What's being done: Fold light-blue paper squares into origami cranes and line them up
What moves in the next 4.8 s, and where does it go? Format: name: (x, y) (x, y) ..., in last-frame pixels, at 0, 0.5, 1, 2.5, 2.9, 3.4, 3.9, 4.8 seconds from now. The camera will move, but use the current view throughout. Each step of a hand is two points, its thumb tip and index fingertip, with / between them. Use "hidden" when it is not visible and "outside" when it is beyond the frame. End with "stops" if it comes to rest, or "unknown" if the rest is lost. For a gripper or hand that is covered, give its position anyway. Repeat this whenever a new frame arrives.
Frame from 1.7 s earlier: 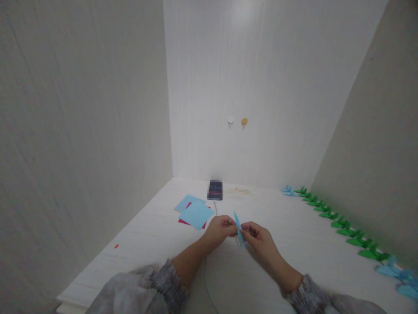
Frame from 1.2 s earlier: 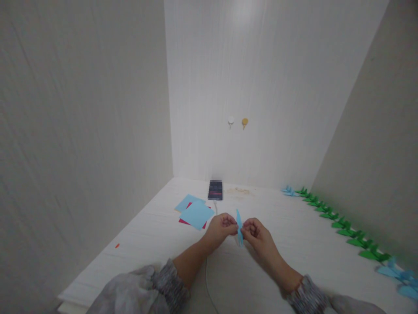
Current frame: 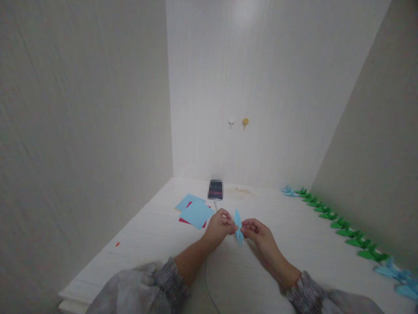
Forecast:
light-blue paper crane: (238, 228) (237, 228) (238, 231) (235, 234) (237, 233) (236, 236) (235, 237) (236, 240)
left hand: (239, 228)/(230, 220) (240, 227)/(234, 227) (240, 226)/(233, 228) (240, 228)/(234, 230) (240, 226)/(235, 219) (240, 226)/(236, 220) (239, 224)/(236, 223) (239, 220)/(238, 220)
right hand: (241, 229)/(242, 225) (241, 229)/(237, 228) (240, 231)/(239, 236) (234, 233)/(231, 237) (236, 232)/(240, 241) (235, 233)/(238, 243) (234, 235)/(237, 243) (234, 238)/(238, 246)

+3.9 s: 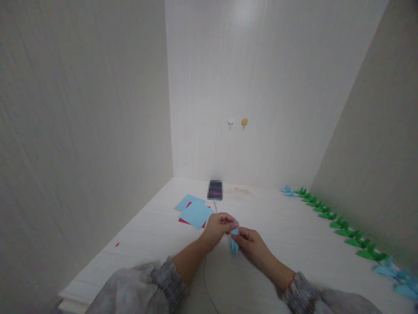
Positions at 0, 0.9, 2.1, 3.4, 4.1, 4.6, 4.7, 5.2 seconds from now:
light-blue paper crane: (234, 237) (235, 240) (242, 224) (242, 223) (241, 223) (244, 223) stops
left hand: (238, 224)/(235, 224) (238, 220)/(237, 220) (240, 232)/(237, 232) (243, 235)/(239, 238) (241, 231)/(239, 239) (244, 236)/(242, 241) (244, 236)/(244, 241) (245, 241)/(245, 240)
right hand: (233, 235)/(236, 243) (233, 238)/(237, 246) (240, 225)/(242, 233) (242, 225)/(243, 234) (242, 223)/(243, 235) (241, 224)/(243, 236) (242, 224)/(244, 236) (244, 222)/(249, 236)

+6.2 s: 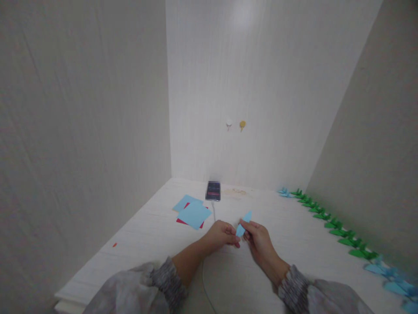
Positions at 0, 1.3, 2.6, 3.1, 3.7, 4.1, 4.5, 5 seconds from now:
light-blue paper crane: (244, 225) (243, 224) (237, 228) stops
left hand: (241, 241)/(237, 241) (243, 238)/(240, 240) (237, 230)/(235, 221) (237, 228)/(235, 223) (237, 227)/(236, 224) (237, 227)/(237, 224) (236, 228)/(236, 225) (236, 226)/(234, 222)
right hand: (242, 221)/(248, 233) (241, 223)/(246, 233) (239, 227)/(243, 221) (239, 228)/(240, 226) (240, 226)/(239, 226) (240, 229)/(239, 228) (241, 229)/(240, 229) (240, 229)/(238, 232)

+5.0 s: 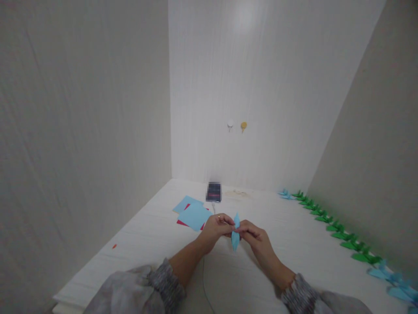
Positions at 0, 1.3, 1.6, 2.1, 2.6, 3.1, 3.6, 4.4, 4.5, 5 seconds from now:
light-blue paper crane: (236, 232) (235, 227) (235, 228) (235, 231) (235, 230) (235, 232) (237, 226) (237, 221) (238, 221) (237, 224)
left hand: (236, 228)/(234, 224) (236, 228)/(230, 218) (236, 227)/(229, 218) (237, 232)/(229, 219) (236, 232)/(228, 217) (235, 233)/(230, 215) (235, 228)/(235, 224) (238, 230)/(235, 228) (237, 230)/(235, 228) (237, 225)/(234, 225)

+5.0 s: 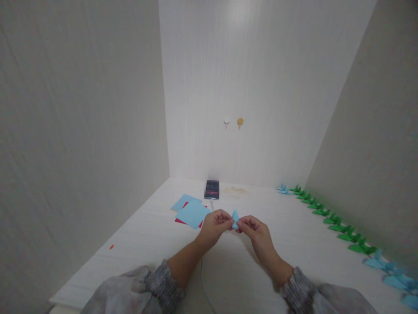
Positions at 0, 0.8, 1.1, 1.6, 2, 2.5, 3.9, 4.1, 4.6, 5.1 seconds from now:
light-blue paper crane: (235, 221) (236, 218) (236, 217) (236, 218) (236, 217) (236, 218) (232, 228) stops
right hand: (239, 223)/(238, 225) (238, 223)/(237, 225) (238, 224)/(239, 227) (236, 223)/(238, 228) (237, 222)/(238, 226) (236, 222)/(242, 222) (234, 231)/(239, 223) (234, 231)/(238, 223) (232, 229)/(233, 233) (234, 227)/(233, 234)

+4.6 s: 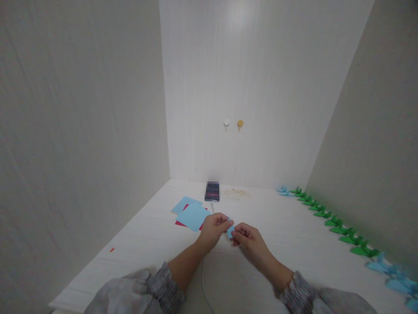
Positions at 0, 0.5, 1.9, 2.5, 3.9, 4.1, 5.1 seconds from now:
light-blue paper crane: (231, 231) (231, 232) (236, 224) stops
right hand: (232, 231)/(234, 235) (234, 229)/(234, 237) (237, 228)/(235, 232) (238, 230)/(236, 233) (238, 225)/(238, 230) (238, 226)/(238, 226) (240, 225)/(241, 218)

